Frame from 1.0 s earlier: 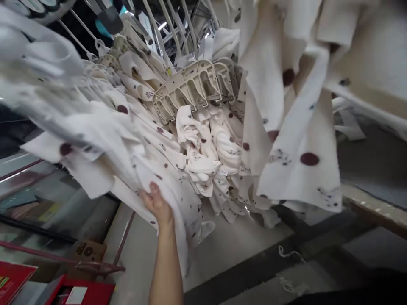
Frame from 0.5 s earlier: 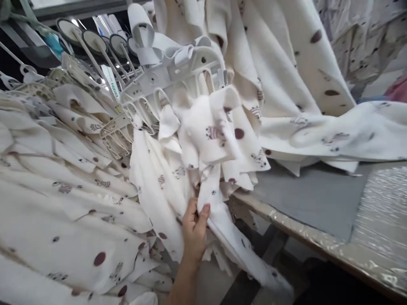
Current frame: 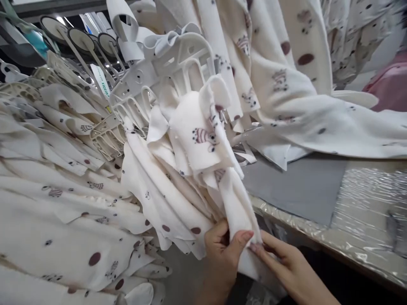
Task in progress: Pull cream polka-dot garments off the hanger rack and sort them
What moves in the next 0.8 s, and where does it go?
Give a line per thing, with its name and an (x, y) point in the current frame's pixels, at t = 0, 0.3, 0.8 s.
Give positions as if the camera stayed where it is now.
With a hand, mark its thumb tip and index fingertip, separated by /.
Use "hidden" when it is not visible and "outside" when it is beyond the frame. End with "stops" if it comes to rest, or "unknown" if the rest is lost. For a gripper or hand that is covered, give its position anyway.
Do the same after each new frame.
cream polka-dot garment: (219, 182) (221, 192) (217, 196)
left hand: (245, 228)/(244, 237) (217, 245)/(220, 252) (244, 259)/(236, 254)
right hand: (278, 249)/(277, 247) (283, 246)/(283, 252) (277, 274)/(282, 288)

